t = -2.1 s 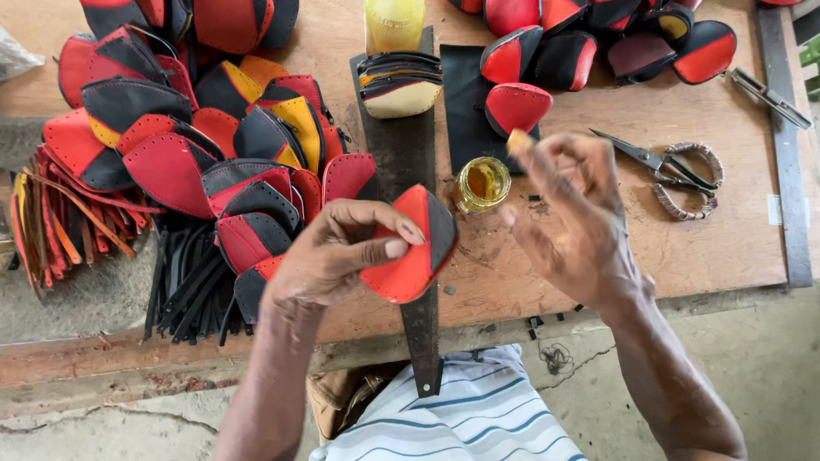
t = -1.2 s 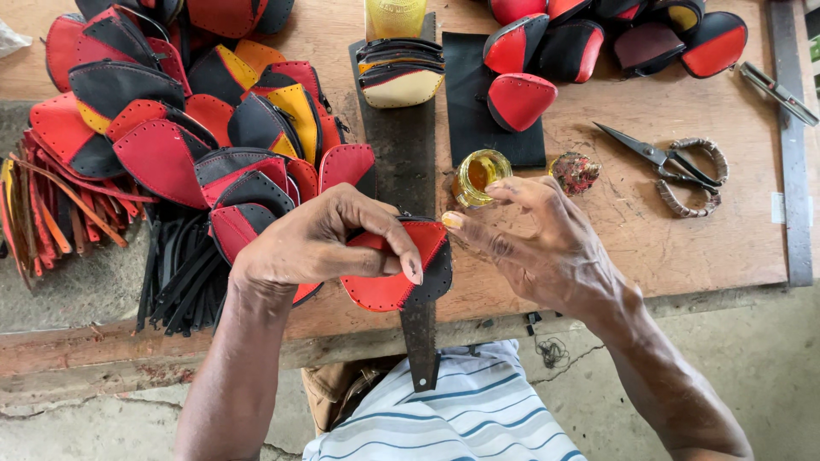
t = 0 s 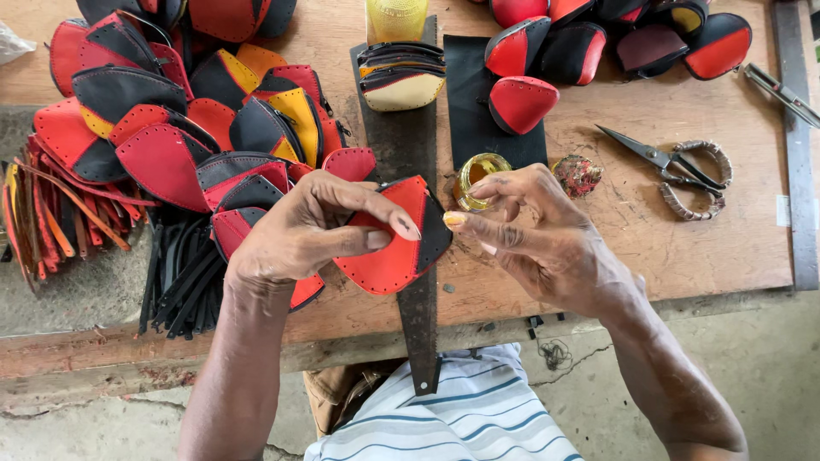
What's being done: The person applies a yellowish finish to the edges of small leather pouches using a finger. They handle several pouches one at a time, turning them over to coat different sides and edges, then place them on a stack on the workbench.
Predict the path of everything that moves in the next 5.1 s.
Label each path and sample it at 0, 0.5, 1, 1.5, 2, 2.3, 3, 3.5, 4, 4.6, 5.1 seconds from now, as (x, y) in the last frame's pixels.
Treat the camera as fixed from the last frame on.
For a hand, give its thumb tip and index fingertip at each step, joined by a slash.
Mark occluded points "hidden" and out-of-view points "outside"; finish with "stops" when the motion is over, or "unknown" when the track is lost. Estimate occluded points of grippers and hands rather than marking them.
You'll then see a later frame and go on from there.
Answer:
red leather pouch with narrow black panel: (393, 237) (392, 208) (398, 198) (396, 190) (396, 168) (388, 148) (390, 131) (394, 131) (394, 134) (398, 176) (415, 194)
left hand: (382, 245)/(404, 232) (372, 224)/(395, 195) (376, 224)/(401, 182) (376, 218)/(395, 170) (373, 198)/(391, 142) (371, 184)/(378, 123) (386, 168)/(380, 106) (395, 169)/(384, 107) (387, 178)/(374, 119) (378, 179)/(402, 167) (414, 202)/(422, 170)
right hand: (479, 252)/(454, 224) (475, 248)/(448, 239) (491, 226)/(442, 208) (480, 221)/(437, 217) (490, 217)/(439, 192) (477, 221)/(435, 203) (462, 213)/(436, 179) (471, 224)/(425, 187) (497, 225)/(495, 174) (501, 215)/(489, 180) (541, 222)/(553, 186)

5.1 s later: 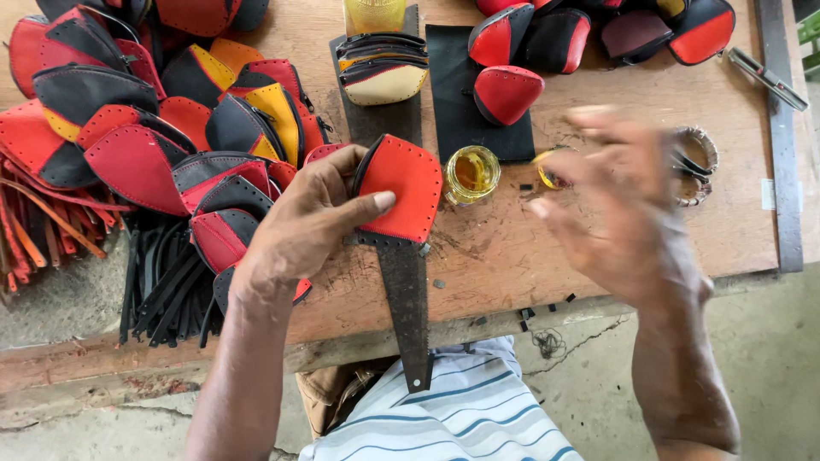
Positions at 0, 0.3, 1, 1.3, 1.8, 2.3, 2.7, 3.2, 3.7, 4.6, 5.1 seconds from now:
red leather pouch with narrow black panel: (397, 191) (394, 236) (394, 250) (394, 247) (392, 229) (399, 222) (395, 209) (393, 198) (393, 200) (395, 195) (374, 172)
left hand: (397, 199)/(405, 166) (393, 230)/(417, 203) (396, 245)/(420, 209) (396, 242)/(423, 211) (393, 226)/(413, 193) (399, 221)/(411, 188) (394, 213)/(398, 169) (386, 200)/(387, 157) (390, 203)/(388, 157) (389, 195)/(390, 143) (366, 175)/(360, 124)
right hand: (527, 215)/(537, 178) (487, 275)/(486, 195) (475, 290)/(457, 222) (483, 302)/(468, 226) (485, 305)/(471, 251) (470, 284)/(456, 196) (466, 275)/(453, 194) (464, 277)/(452, 232) (474, 240)/(452, 213) (475, 242)/(447, 196) (486, 229)/(435, 200)

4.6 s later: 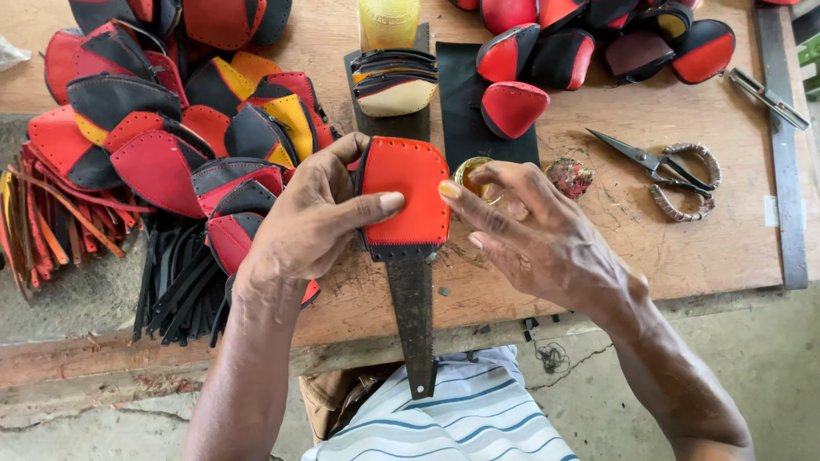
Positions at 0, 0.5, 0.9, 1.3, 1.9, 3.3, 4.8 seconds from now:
red leather pouch with narrow black panel: (402, 197) (383, 176) (379, 169) (379, 165) (373, 161) (421, 107) (405, 108)
left hand: (397, 196)/(398, 148) (375, 178)/(370, 130) (373, 175)/(364, 128) (378, 171)/(362, 123) (372, 163)/(352, 125) (417, 100)/(418, 77) (388, 107)/(392, 64)
right hand: (478, 247)/(452, 200) (489, 234)/(441, 203) (479, 219)/(442, 190) (486, 224)/(441, 200) (472, 223)/(425, 204) (513, 186)/(502, 143) (508, 189)/(502, 146)

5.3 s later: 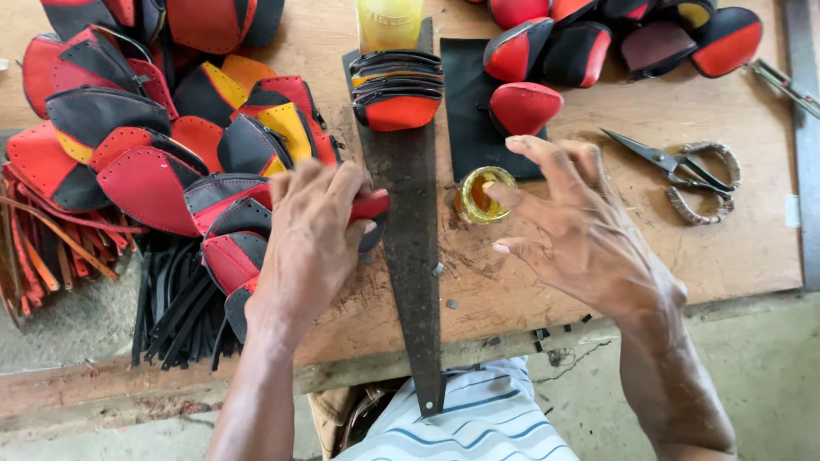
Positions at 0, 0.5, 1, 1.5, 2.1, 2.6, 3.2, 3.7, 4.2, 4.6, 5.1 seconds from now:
half red, half black leather pouch: (366, 215) (377, 251) (390, 223) (384, 243) (418, 302) (412, 295) (408, 262) (405, 265) (411, 282) (406, 231) (434, 232)
left hand: (369, 233)/(364, 191) (413, 261)/(363, 247) (398, 242)/(374, 179) (388, 243)/(383, 217) (429, 312)/(432, 288) (418, 300)/(424, 278) (409, 250)/(419, 238) (408, 259)/(419, 246) (413, 276)/(427, 259) (404, 212)/(418, 201) (431, 236)/(442, 192)
right hand: (500, 255)/(489, 197) (518, 237)/(498, 199) (557, 245)/(564, 213) (469, 312)/(459, 234) (482, 368)/(461, 267) (466, 343)/(453, 269) (473, 271)/(441, 269) (467, 300)/(426, 306) (455, 300)/(437, 245) (454, 278)/(423, 261) (505, 249)/(493, 203)

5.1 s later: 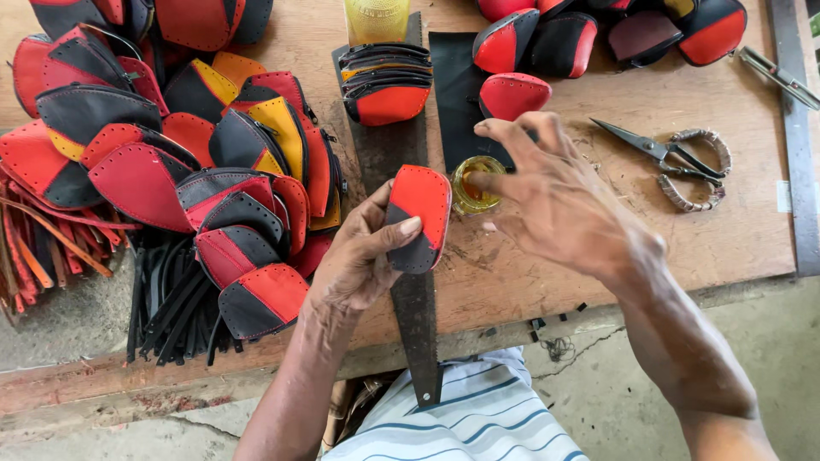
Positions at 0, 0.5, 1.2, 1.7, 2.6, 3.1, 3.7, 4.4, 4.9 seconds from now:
half red, half black leather pouch: (418, 219) (418, 217) (419, 227) (401, 215) (391, 201) (389, 196) (386, 192) (386, 194) (391, 197)
left hand: (414, 221)/(426, 180) (413, 222)/(427, 178) (418, 233)/(432, 186) (399, 217)/(412, 184) (388, 195)/(405, 178) (384, 192)/(402, 177) (380, 185)/(402, 171) (382, 190)/(398, 177) (383, 192)/(391, 184)
right hand: (490, 234)/(477, 190) (513, 240)/(501, 195) (473, 317)/(462, 181) (448, 321)/(439, 231) (449, 238)/(418, 230) (456, 222)/(413, 219) (461, 224)/(418, 221) (452, 223)/(398, 219) (456, 213)/(415, 190)

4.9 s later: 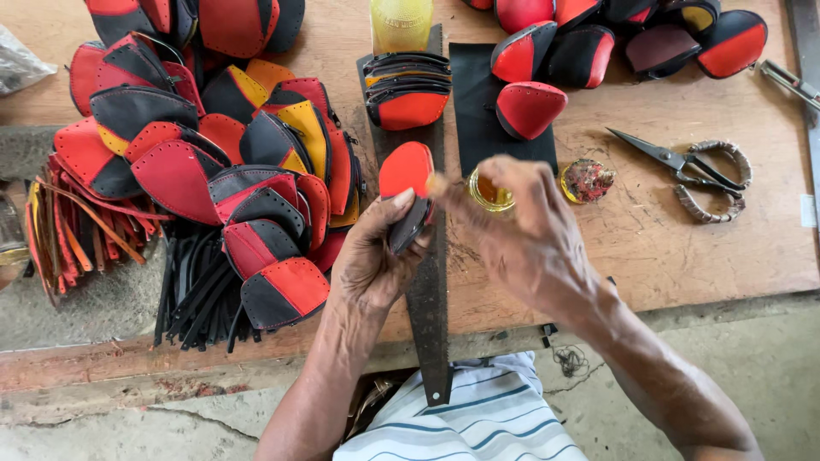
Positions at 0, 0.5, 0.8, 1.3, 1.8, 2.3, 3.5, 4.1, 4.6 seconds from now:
half red, half black leather pouch: (407, 197) (424, 215) (415, 219) (410, 262) (410, 270) (415, 262) (397, 222) (394, 215) (381, 195)
left hand: (400, 192)/(408, 185) (418, 215)/(432, 190) (411, 219)/(422, 191) (412, 262)/(429, 236) (420, 273)/(433, 252) (418, 264)/(436, 239) (400, 226)/(403, 180) (393, 213)/(389, 164) (381, 196)/(374, 148)
right hand: (470, 215)/(432, 189) (511, 200)/(480, 157) (521, 233)/(513, 194) (489, 261)/(477, 210) (487, 268)/(472, 220) (486, 300)/(464, 223) (470, 292)/(446, 217) (471, 294)/(454, 221) (472, 278)/(445, 218)

